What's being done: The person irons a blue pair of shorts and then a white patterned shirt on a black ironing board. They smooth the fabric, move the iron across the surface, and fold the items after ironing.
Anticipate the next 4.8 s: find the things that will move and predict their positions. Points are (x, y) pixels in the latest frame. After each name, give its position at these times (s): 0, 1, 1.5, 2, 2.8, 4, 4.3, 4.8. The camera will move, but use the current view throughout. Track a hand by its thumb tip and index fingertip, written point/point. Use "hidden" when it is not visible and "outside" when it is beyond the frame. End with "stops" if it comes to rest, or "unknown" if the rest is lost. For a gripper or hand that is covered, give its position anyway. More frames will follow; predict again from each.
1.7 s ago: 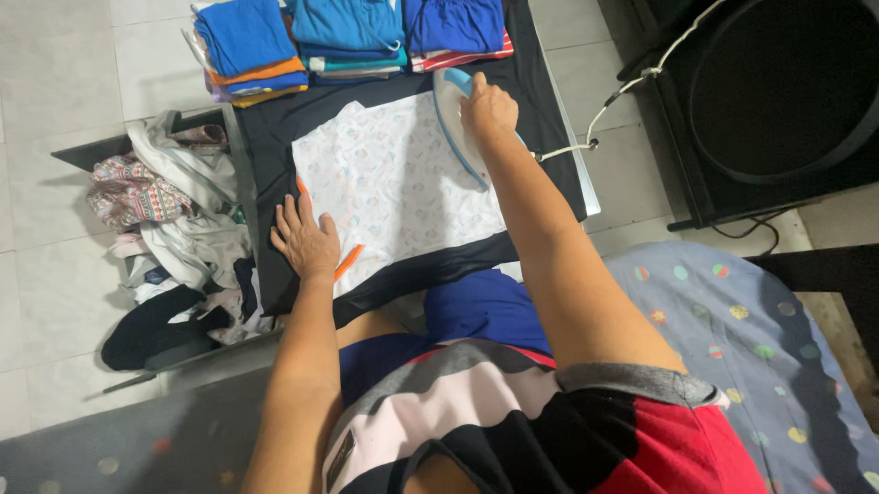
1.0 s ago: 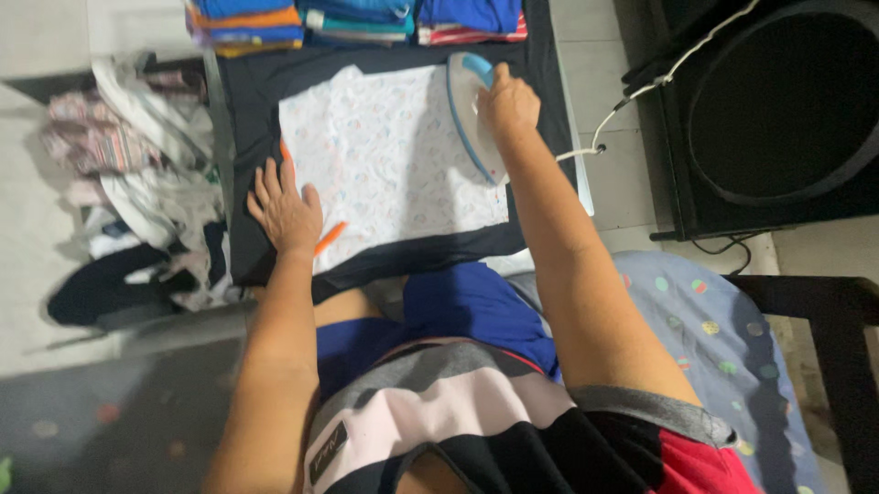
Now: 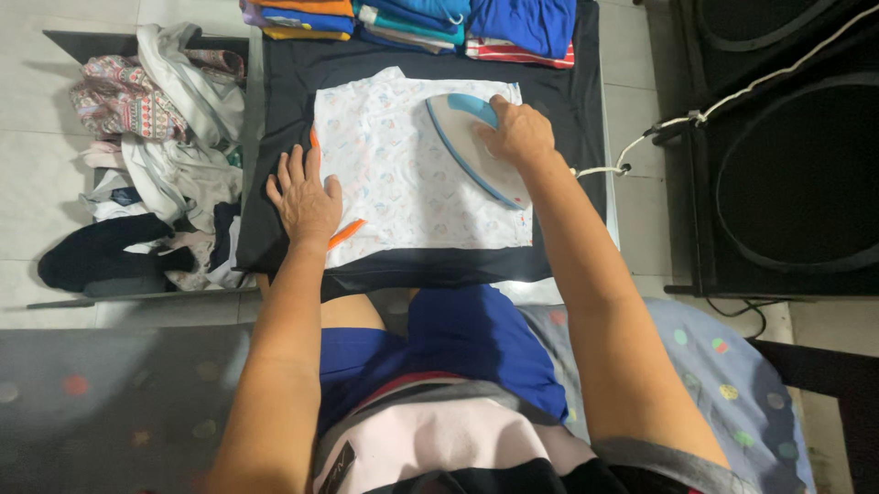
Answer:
blue and white iron: (478, 145) (465, 130) (463, 128) (459, 128) (453, 135) (416, 130) (416, 128) (479, 151)
white patterned shirt with orange trim: (411, 166) (414, 168) (420, 166) (411, 158) (417, 187) stops
left hand: (334, 181)/(315, 151) (363, 118)/(360, 112) (378, 107)/(369, 94) (355, 85)/(349, 56) (347, 181)/(319, 144) (351, 184)/(323, 148) (351, 184)/(324, 148) (343, 178)/(315, 144)
right hand: (478, 129)/(496, 111) (463, 117)/(481, 97) (461, 114)/(480, 93) (460, 114)/(479, 96) (449, 125)/(459, 102) (410, 119)/(419, 88) (408, 117)/(419, 89) (471, 140)/(482, 117)

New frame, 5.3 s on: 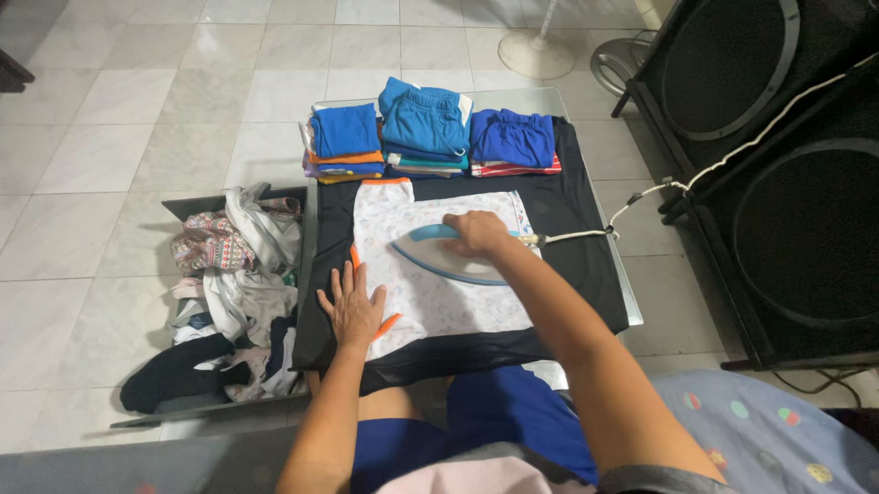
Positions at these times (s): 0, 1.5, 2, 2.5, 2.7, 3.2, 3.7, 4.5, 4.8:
blue and white iron: (449, 254) (450, 268) (436, 257) (436, 258) (435, 256) (436, 258) (440, 261) (470, 286) (432, 278)
left hand: (383, 289)/(360, 265) (383, 296)/(362, 272) (383, 296)/(362, 271) (383, 295)/(362, 271) (383, 296)/(361, 272) (384, 296)/(362, 272) (382, 293)/(362, 269) (349, 306)/(316, 287) (360, 304)/(328, 284)
right hand: (445, 248)/(449, 229) (443, 260)/(450, 245) (428, 248)/(436, 232) (426, 247)/(436, 232) (426, 248)/(436, 232) (426, 248)/(437, 232) (431, 251)/(441, 233) (464, 277)/(472, 262) (426, 266)/(436, 250)

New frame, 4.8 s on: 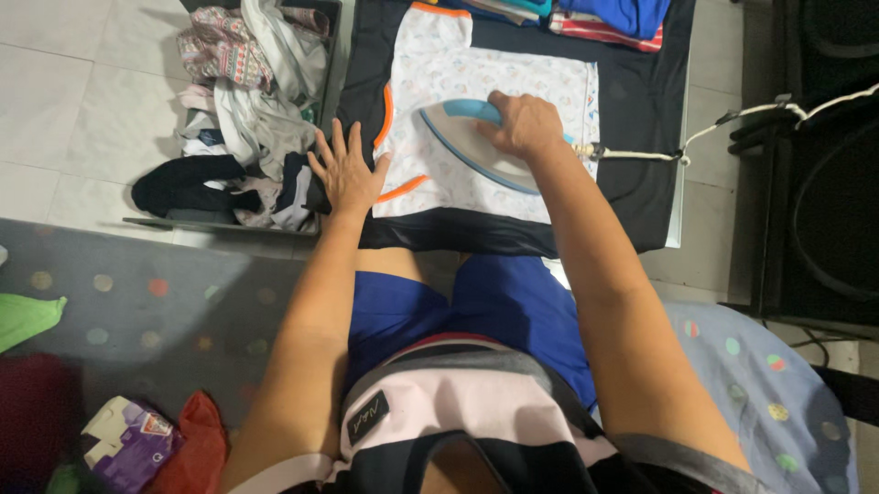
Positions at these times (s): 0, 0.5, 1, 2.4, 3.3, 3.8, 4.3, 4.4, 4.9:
blue and white iron: (481, 141) (480, 141) (562, 182) (599, 149) (582, 153) (512, 131) (565, 122) (561, 135) (486, 138)
white patterned shirt with orange trim: (472, 126) (472, 126) (472, 126) (491, 135) stops
left hand: (389, 154)/(354, 120) (390, 162)/(373, 128) (416, 189)/(406, 176) (433, 161)/(420, 125) (403, 164)/(384, 130) (403, 161)/(383, 127) stops
right hand: (478, 126)/(493, 108) (477, 129)/(491, 110) (559, 171)/(576, 154) (607, 122)/(634, 121) (580, 137)/(597, 122) (511, 114)/(533, 98) (568, 95)/(594, 82) (564, 112)/(583, 101) (485, 121)/(500, 103)

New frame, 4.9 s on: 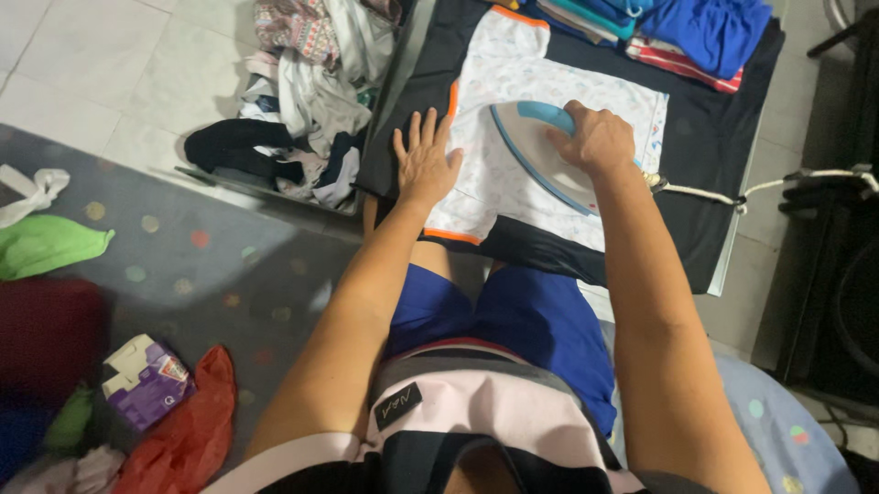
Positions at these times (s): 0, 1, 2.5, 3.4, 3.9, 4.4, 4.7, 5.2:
blue and white iron: (544, 152) (559, 175) (601, 218) (545, 200) (574, 208) (634, 224) (625, 185) (655, 156)
left hand: (459, 154)/(446, 116) (458, 153)/(444, 117) (441, 142)/(436, 144) (444, 148)/(440, 148) (454, 158)/(445, 152) stops
right hand: (548, 136)/(566, 121) (558, 160)/(577, 142) (597, 207)/(615, 190) (542, 194)/(556, 172) (575, 201)/(593, 184) (637, 211)/(658, 197) (632, 166)/(659, 161) (671, 124)/(699, 130)

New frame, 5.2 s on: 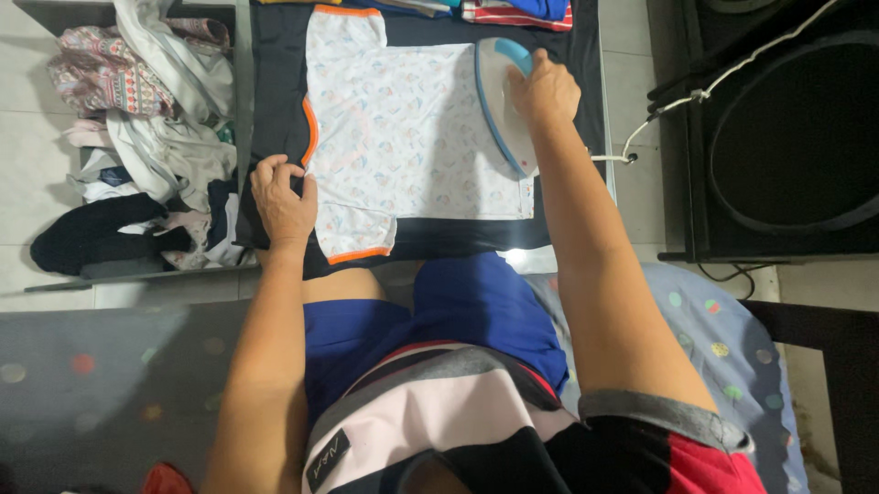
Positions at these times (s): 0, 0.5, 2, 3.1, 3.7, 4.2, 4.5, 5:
blue and white iron: (507, 106) (511, 142) (472, 175) (412, 123) (416, 182) (445, 207) (435, 165) (609, 88)
right hand: (508, 71)/(536, 68) (513, 116)/(539, 99) (475, 155)/(500, 141) (413, 107)/(428, 81) (428, 172)/(430, 148) (451, 199)/(459, 176) (433, 148)/(452, 126) (616, 82)/(630, 82)

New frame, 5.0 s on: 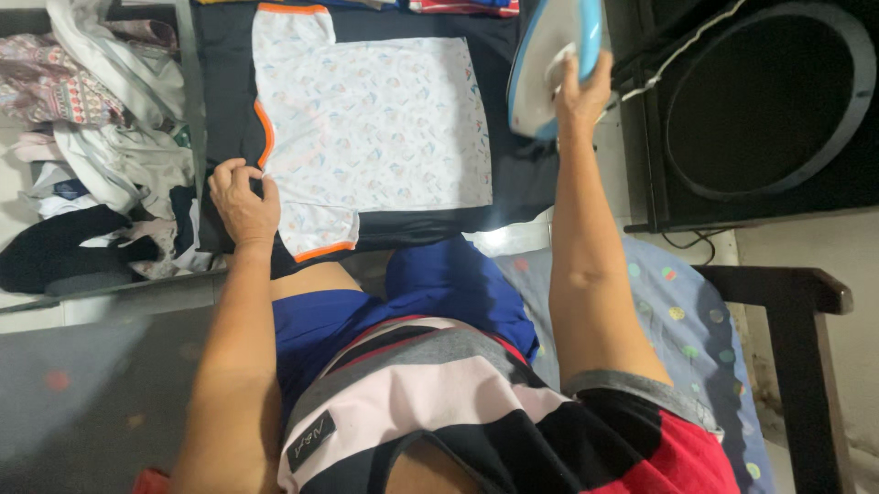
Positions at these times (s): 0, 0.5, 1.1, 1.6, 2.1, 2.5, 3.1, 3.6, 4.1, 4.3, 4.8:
white patterned shirt with orange trim: (367, 129) (367, 129) (367, 129) (367, 129) (367, 129) (368, 120) (372, 124) (364, 120) (371, 121) (363, 121) (374, 169)
left hand: (267, 180)/(257, 177) (267, 178)/(259, 177) (269, 182)/(259, 178) (275, 182)/(261, 175) (307, 259)/(305, 239) (282, 222)/(279, 214) (334, 244)/(319, 222) (331, 227)/(323, 209) (352, 213)/(346, 189) (305, 226)/(301, 206) (279, 279)/(289, 262)
right hand: (564, 57)/(578, 57) (553, 102)/(562, 98) (543, 108)/(559, 98) (547, 115)/(578, 100) (425, 229)/(425, 200) (422, 202)/(419, 186) (470, 182)/(465, 171) (474, 174)/(471, 162) (478, 168)/(475, 159) (477, 172)/(474, 162) (500, 219)/(496, 211)

